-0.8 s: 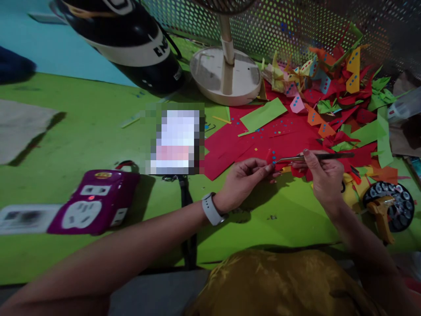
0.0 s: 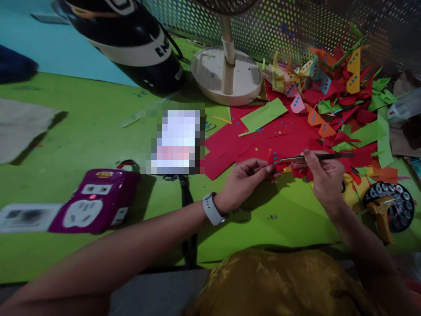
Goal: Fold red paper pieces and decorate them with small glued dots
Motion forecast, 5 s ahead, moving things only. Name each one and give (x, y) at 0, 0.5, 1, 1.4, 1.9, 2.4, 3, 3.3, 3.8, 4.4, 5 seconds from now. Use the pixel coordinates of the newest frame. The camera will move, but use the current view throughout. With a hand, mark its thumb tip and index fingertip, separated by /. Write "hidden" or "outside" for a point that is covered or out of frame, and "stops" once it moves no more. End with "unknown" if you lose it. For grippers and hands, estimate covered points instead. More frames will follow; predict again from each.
metal tweezers: (314, 157) (316, 157) (315, 157) (315, 158) (317, 161) (321, 162) (318, 161) (319, 162) (319, 163) (318, 163) (338, 151)
right hand: (303, 152)/(300, 157) (305, 152)/(301, 157) (304, 152)/(300, 156) (303, 152)/(299, 157) (302, 157)/(298, 160) (306, 156)/(302, 160) (303, 156)/(299, 160) (302, 157)/(299, 161) (303, 160)/(300, 160) (302, 160)/(300, 161) (329, 145)/(319, 138)

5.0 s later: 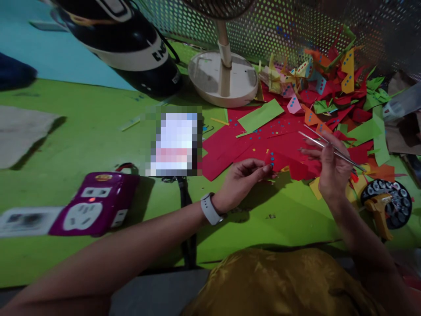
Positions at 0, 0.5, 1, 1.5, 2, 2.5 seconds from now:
metal tweezers: (332, 149) (305, 160) (303, 161) (305, 160) (308, 159) (295, 201)
folded red paper with blue dots: (286, 163) (283, 164) (282, 163) (283, 166) (265, 162) (258, 156)
left hand: (273, 167)/(268, 171) (273, 170)/(268, 169) (273, 170)/(267, 171) (279, 178)/(278, 173) (276, 171)/(273, 172) (272, 166)/(270, 168)
right hand: (323, 143)/(314, 137) (286, 164)/(287, 150) (285, 166)/(285, 152) (288, 158)/(290, 149) (302, 158)/(288, 150) (303, 205)/(288, 196)

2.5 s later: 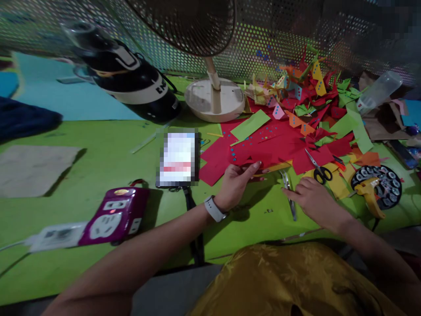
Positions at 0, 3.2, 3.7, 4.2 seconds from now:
yellow glue gun: (369, 192) (291, 170) (290, 169) hidden
right hand: (297, 197)/(283, 192) (287, 181)/(286, 180) (285, 179)/(288, 180) unknown

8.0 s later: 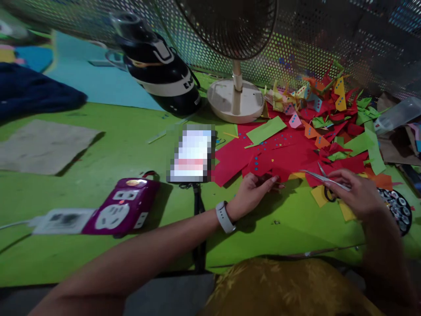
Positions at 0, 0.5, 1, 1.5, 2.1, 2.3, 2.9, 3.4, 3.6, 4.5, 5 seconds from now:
metal tweezers: (327, 180) (308, 152) (290, 143) (289, 137) (287, 141) (286, 141) (298, 136) (301, 159) (299, 161) (302, 159) (301, 157)
folded red paper with blue dots: (270, 168) (274, 176) (273, 173) (271, 170) (271, 169) (271, 169) (261, 161) stops
small blue paper dot: hidden hidden hidden hidden hidden (263, 144) (267, 141) (271, 161) (270, 163) stops
left hand: (282, 178)/(278, 189) (286, 186)/(282, 189) (285, 184)/(282, 190) (283, 180)/(280, 188) (283, 181)/(280, 187) (283, 181)/(280, 188) (273, 167)/(269, 174) (275, 168)/(274, 174) (276, 168)/(275, 171) (276, 168)/(273, 176) (276, 169)/(276, 180)
right hand: (326, 181)/(328, 178) (301, 154)/(305, 153) (280, 147)/(282, 153) (277, 136)/(277, 138) (273, 140)/(273, 144) (274, 140)/(273, 144) (290, 135)/(288, 138) (292, 162)/(289, 159) (290, 166)/(286, 162) (293, 161)/(291, 161) (294, 157)/(295, 159)

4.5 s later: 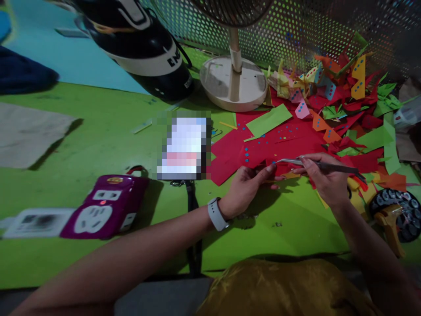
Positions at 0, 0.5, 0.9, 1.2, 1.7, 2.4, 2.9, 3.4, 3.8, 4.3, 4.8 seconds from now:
left hand: (281, 167)/(277, 175) (281, 169)/(279, 179) (282, 168)/(279, 181) (282, 169)/(279, 183) (284, 169)/(279, 186) (283, 173)/(261, 190) (282, 175)/(262, 189) (285, 172)/(265, 190) (287, 172)/(267, 189) (285, 172)/(271, 185) (285, 171)/(259, 190)
right hand: (300, 160)/(298, 159) (302, 155)/(303, 157) (301, 156)/(303, 157) (299, 156)/(302, 157) (300, 156)/(305, 156) (301, 156)/(305, 155) (300, 157)/(304, 154) (302, 156)/(307, 153) stops

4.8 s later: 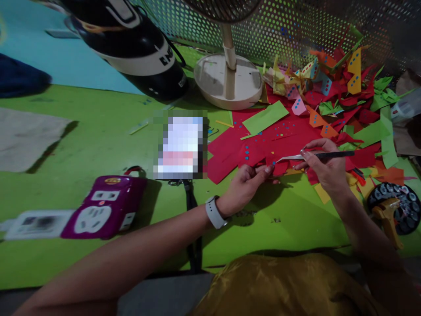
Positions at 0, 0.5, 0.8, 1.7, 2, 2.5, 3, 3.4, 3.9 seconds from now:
left hand: (281, 168)/(256, 187) (281, 170)/(260, 188) (279, 170)/(261, 188) (280, 169)/(265, 186) (279, 170)/(267, 187) (279, 169)/(264, 188) (280, 169)/(256, 188) (280, 169)/(255, 186) (278, 168)/(257, 184)
right hand: (300, 151)/(306, 149) (297, 153)/(303, 150) (297, 153)/(302, 150) (297, 155)/(303, 151) (297, 155)/(303, 152) (298, 154)/(305, 151) (297, 156)/(302, 152) (298, 156)/(305, 151) (295, 162)/(302, 157)

